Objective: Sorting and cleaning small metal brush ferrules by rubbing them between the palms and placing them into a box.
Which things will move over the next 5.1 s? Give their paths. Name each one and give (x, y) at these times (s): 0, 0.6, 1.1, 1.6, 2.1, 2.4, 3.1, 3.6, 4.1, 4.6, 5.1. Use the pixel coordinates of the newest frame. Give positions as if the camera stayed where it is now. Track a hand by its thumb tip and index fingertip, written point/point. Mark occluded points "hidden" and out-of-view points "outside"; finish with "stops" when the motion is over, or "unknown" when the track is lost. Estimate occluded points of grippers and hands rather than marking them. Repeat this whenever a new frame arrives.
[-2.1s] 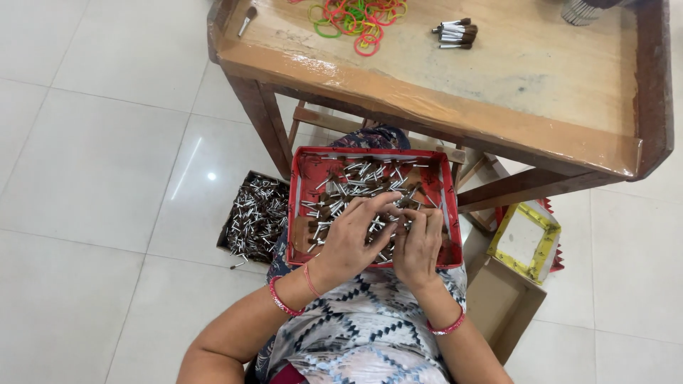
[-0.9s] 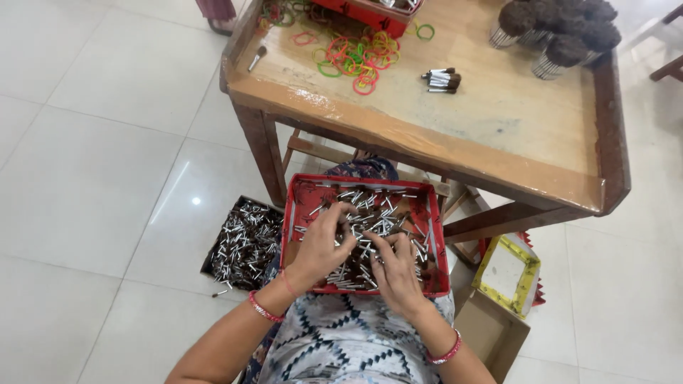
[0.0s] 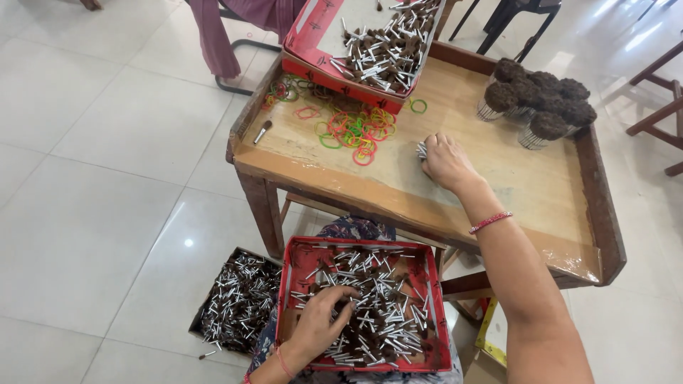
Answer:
bundle of small metal brush ferrules: (425, 150) (402, 300) (398, 296) hidden hidden hidden hidden hidden hidden hidden hidden
left hand: (352, 305)/(353, 294) (403, 335)/(416, 278) (385, 274)/(396, 262) (416, 277)/(421, 262) (418, 281)/(423, 261) (425, 284)/(425, 263) (426, 281)/(430, 261) (424, 272)/(430, 256) (420, 280)/(426, 262) stops
right hand: (427, 160)/(432, 148) (401, 294)/(390, 282) (418, 280)/(399, 277) (429, 279)/(400, 261) (440, 282)/(413, 263) (442, 286)/(420, 262) (445, 281)/(427, 262) (444, 275)/(423, 258) (440, 283)/(418, 268) (437, 281)/(411, 268) (432, 280)/(410, 265)

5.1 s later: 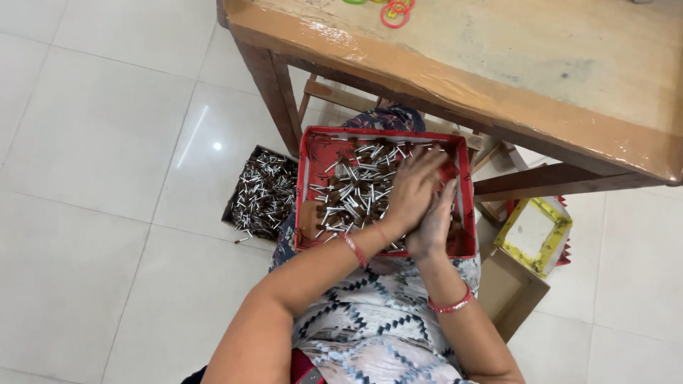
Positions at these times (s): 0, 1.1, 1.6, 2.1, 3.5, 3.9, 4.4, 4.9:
left hand: (441, 180)/(452, 163) (436, 183)/(444, 163) (432, 181)/(441, 162) (436, 186)/(445, 168) (443, 193)/(452, 175) (447, 202)/(461, 181) (436, 183)/(446, 164) (442, 187)/(453, 170)

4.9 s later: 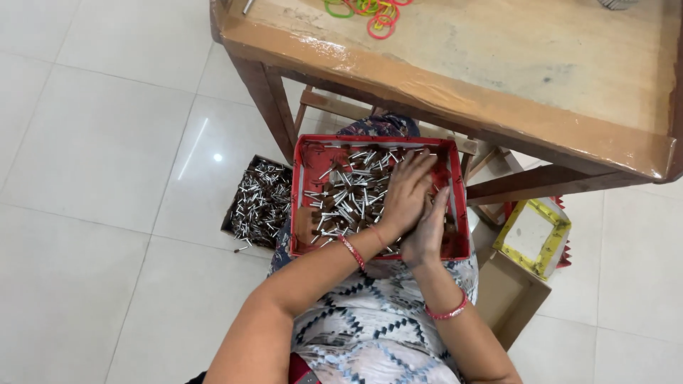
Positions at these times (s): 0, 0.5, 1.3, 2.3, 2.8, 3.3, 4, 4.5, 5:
bundle of small metal brush ferrules: hidden hidden hidden hidden hidden hidden (411, 203) (403, 215) hidden
left hand: (435, 187)/(446, 170) (440, 189)/(452, 171) (438, 186)/(446, 165) (444, 189)/(453, 170) (444, 193)/(455, 173) (430, 186)/(438, 165) (418, 176)/(435, 160) (388, 192)/(415, 150) (416, 191)/(428, 168)
right hand: (453, 190)/(430, 176) (460, 193)/(440, 172) (464, 190)/(444, 168) (461, 183)/(435, 163) (459, 185)/(435, 163) (454, 185)/(431, 167) (442, 197)/(420, 178) (458, 220)/(410, 183) (435, 186)/(409, 170)

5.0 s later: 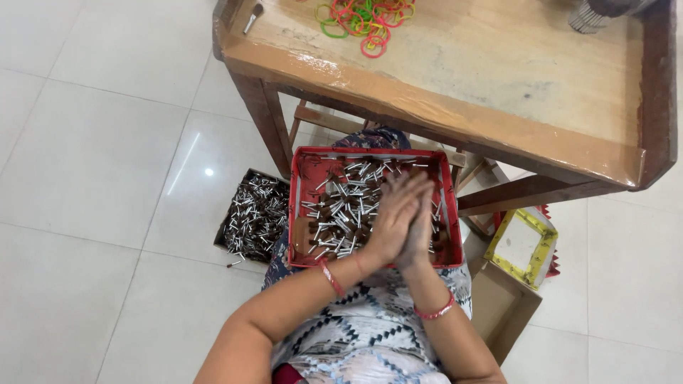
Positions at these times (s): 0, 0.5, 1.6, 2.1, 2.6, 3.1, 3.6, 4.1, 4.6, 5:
bundle of small metal brush ferrules: hidden hidden (403, 221) (394, 230) (382, 227) (399, 228) (406, 227) (400, 219) (403, 230) (393, 230)
left hand: (411, 198)/(423, 176) (420, 191)/(426, 172) (379, 213)/(387, 201) (388, 226)/(405, 188) (376, 224)/(385, 173) (339, 182)/(335, 169) (392, 226)/(407, 209) (395, 243)/(415, 228) (385, 227)/(410, 198) (387, 226)/(394, 182)
right hand: (429, 194)/(404, 178) (424, 195)/(401, 176) (399, 214)/(399, 201) (397, 233)/(394, 207) (389, 225)/(382, 202) (389, 221)/(383, 207) (392, 224)/(393, 205) (388, 236)/(400, 188) (394, 230)/(399, 204) (399, 227)/(396, 214)

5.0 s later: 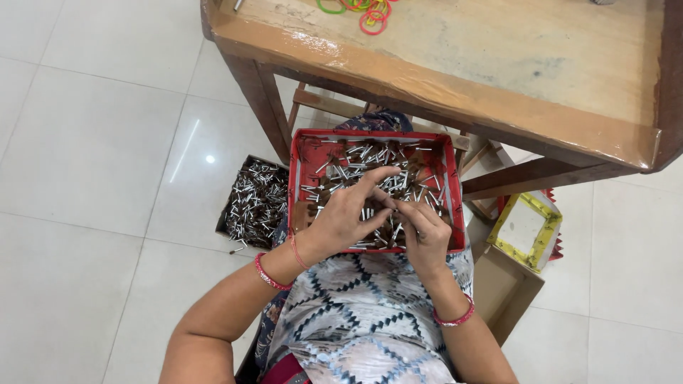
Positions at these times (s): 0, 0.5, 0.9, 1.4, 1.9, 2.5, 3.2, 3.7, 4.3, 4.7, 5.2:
red cardboard tray of brush ferrules: (377, 191) (377, 191) (377, 191) (378, 190) (379, 203) (389, 199) (395, 197) (396, 197) (394, 199) (395, 197) (388, 199)
left hand: (389, 212)/(395, 167) (375, 220)/(393, 176) (341, 181)/(340, 161) (395, 233)/(396, 184) (346, 182)/(355, 164) (347, 224)/(362, 195) (412, 206)/(422, 169) (387, 218)/(406, 197) (363, 188)/(377, 172) (322, 220)/(332, 187) (359, 241)/(371, 231)
right hand: (401, 214)/(398, 201) (394, 221)/(384, 208) (399, 224)/(393, 206) (458, 219)/(466, 197) (463, 236)/(470, 212) (471, 233)/(480, 209) (472, 232)/(484, 209) (475, 231)/(486, 209) (472, 232)/(483, 211) (471, 231)/(482, 209) (469, 234)/(479, 216)

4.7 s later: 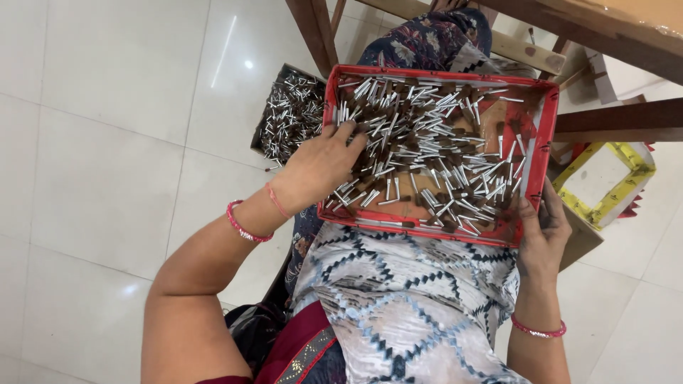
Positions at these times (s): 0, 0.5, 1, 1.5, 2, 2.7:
left hand: (351, 176)/(366, 138) (391, 202)/(405, 193) (415, 206)/(422, 191) (414, 209)/(421, 192) (355, 177)/(371, 158) (369, 127)/(373, 106)
right hand: (522, 200)/(539, 175) (523, 205)/(540, 185) (432, 214)/(432, 201) (436, 207)/(440, 198) (569, 199)/(555, 213) (545, 193)/(546, 184)

